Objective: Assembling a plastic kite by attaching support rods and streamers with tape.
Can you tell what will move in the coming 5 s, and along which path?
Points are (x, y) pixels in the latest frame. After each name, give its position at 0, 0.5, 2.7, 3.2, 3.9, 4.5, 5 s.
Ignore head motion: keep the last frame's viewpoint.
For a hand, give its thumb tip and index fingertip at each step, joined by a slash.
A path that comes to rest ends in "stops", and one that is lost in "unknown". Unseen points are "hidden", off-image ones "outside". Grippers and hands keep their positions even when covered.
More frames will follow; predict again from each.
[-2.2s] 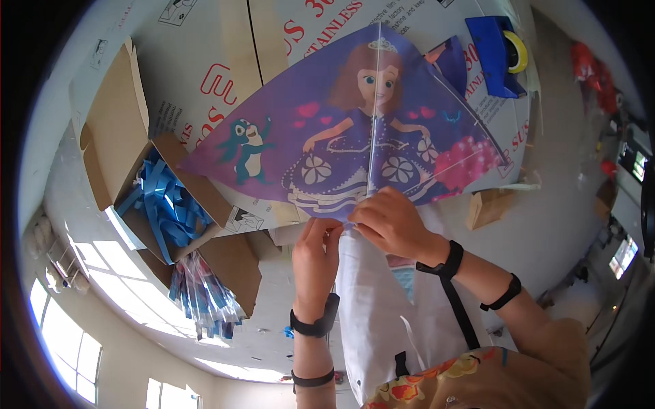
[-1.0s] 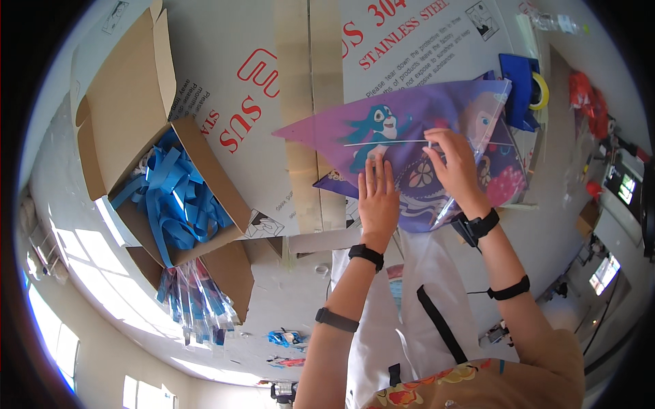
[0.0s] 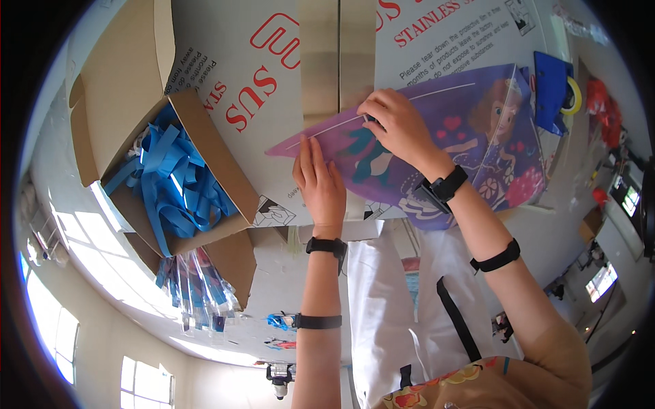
right hand: (367, 121)/(365, 114) (367, 123)/(366, 112) (388, 108)/(390, 103) (387, 109)/(389, 103) (388, 109)/(389, 104) (388, 110)/(388, 96) (426, 115)/(429, 98)

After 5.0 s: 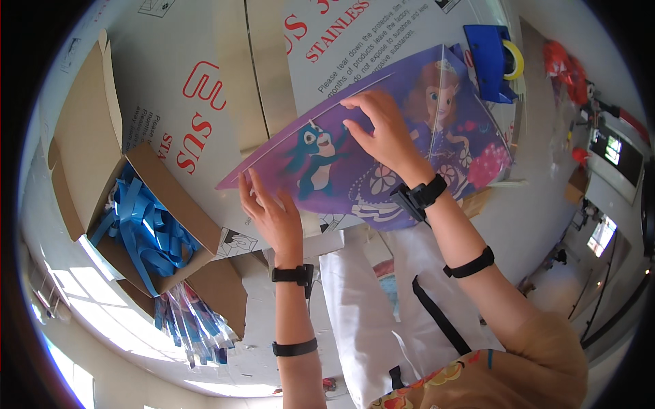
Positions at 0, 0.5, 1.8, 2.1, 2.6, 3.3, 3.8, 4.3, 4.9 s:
long strip of clear tape: hidden (510, 99) (513, 126) (510, 150) (502, 163) (502, 159) (407, 156) (303, 141) (299, 132)
left hand: (277, 192)/(252, 167) (472, 181)/(472, 160) (488, 108)/(485, 104) (484, 105)/(484, 103) (487, 100)/(487, 101) (492, 110)/(483, 106) (251, 227)/(252, 214) (221, 204)/(215, 200) (224, 192)/(225, 189)
right hand: (350, 122)/(347, 105) (517, 96)/(513, 91) (525, 147)/(519, 152) (525, 191)/(523, 196) (510, 219)/(509, 222) (516, 214)/(516, 215) (488, 136)/(486, 128) (394, 96)/(394, 93) (386, 86)/(388, 84)

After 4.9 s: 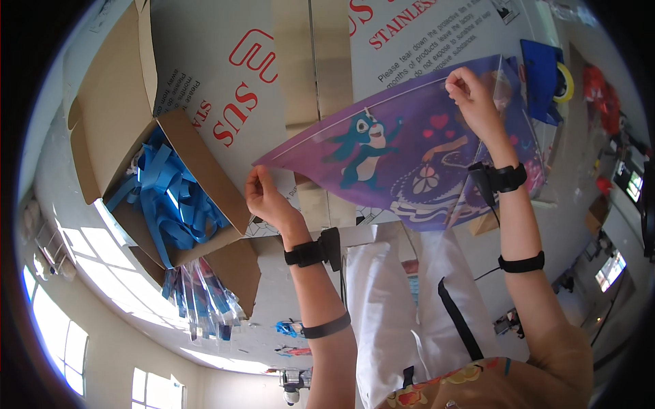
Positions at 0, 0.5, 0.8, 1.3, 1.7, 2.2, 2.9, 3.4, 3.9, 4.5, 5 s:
left hand: (260, 168)/(262, 165) (263, 163)/(264, 164) (265, 162)/(266, 162) (265, 163)/(266, 163) (265, 163)/(264, 162) (266, 161)/(265, 161) (265, 161)/(261, 165) (264, 160)/(265, 163) (332, 121)/(337, 113) (324, 118)/(328, 109) (238, 182)/(241, 173)
right hand: (446, 86)/(448, 83) (441, 79)/(451, 70) (440, 81)/(451, 74) (439, 81)/(451, 75) (437, 81)/(451, 74) (438, 79)/(450, 73) (439, 77)/(451, 73) (440, 79)/(454, 75) (376, 95)/(366, 96) (386, 95)/(382, 92) (453, 67)/(449, 66)

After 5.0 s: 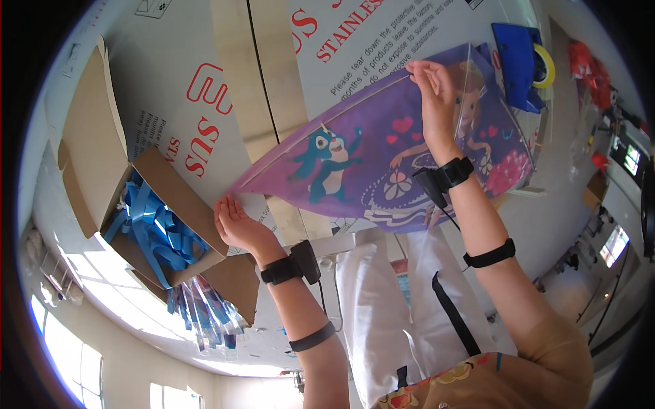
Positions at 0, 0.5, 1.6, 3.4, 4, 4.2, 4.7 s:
short piece of clear tape: hidden hidden hidden (525, 111) (444, 85) (402, 68) (394, 74)
left hand: (218, 206)/(221, 196) (250, 173)/(250, 165) (381, 129)/(359, 101) (334, 123)/(293, 119) (385, 107)/(377, 90) (391, 107)/(384, 91) (393, 109)/(391, 88)
right hand: (412, 68)/(409, 66) (295, 158)/(288, 151) (485, 101)/(484, 91) (528, 113)/(521, 118) (447, 97)/(449, 98) (408, 75)/(412, 75) (405, 78)/(403, 76)

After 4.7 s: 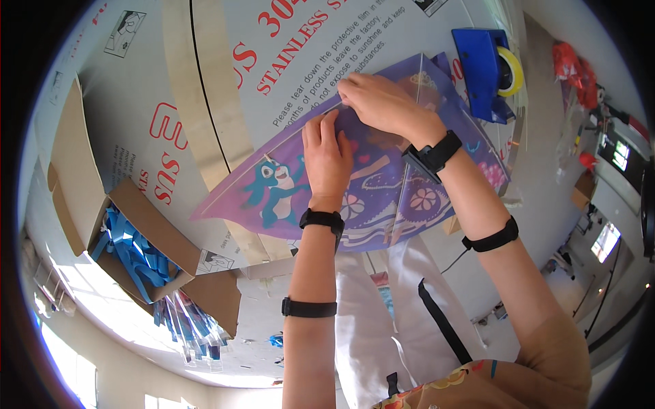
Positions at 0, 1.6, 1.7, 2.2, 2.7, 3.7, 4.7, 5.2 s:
short piece of clear tape: hidden hidden hidden hidden hidden (495, 114) (421, 163) (294, 157)
left hand: (340, 132)/(337, 111) (345, 139)/(341, 106) (347, 141)/(342, 108) (348, 143)/(345, 103) (341, 135)/(337, 97) (327, 146)/(330, 102) (310, 171)/(304, 149) (275, 172)/(266, 157)
right hand: (352, 99)/(351, 96) (371, 68)/(395, 53) (378, 78)/(387, 70) (352, 95)/(366, 86) (348, 92)/(362, 88) (500, 103)/(493, 109) (432, 157)/(427, 158) (295, 152)/(307, 133)

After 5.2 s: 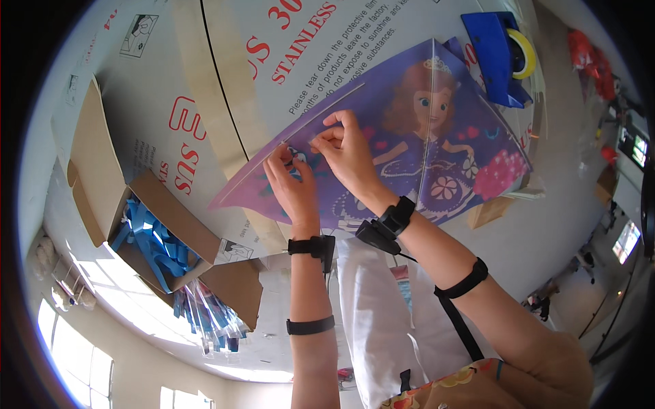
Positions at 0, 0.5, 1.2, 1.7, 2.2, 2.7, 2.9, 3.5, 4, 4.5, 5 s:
short piece of clear tape: (311, 145) (298, 141) (295, 134) (291, 141) (293, 139) (292, 135) (292, 136) (293, 137) (299, 136) hidden hidden
left hand: (293, 161)/(283, 146) (294, 163)/(284, 141) (303, 162)/(292, 132) (296, 169)/(282, 142) (295, 167)/(282, 137) stops
right hand: (311, 140)/(323, 122) (304, 134)/(318, 126) (300, 127)/(314, 119) (298, 134)/(311, 127) (299, 134)/(312, 127) (298, 128)/(312, 121) (298, 131)/(312, 123) (299, 131)/(313, 125) (302, 132)/(317, 125) (330, 138)/(330, 142) (515, 127)/(516, 126)

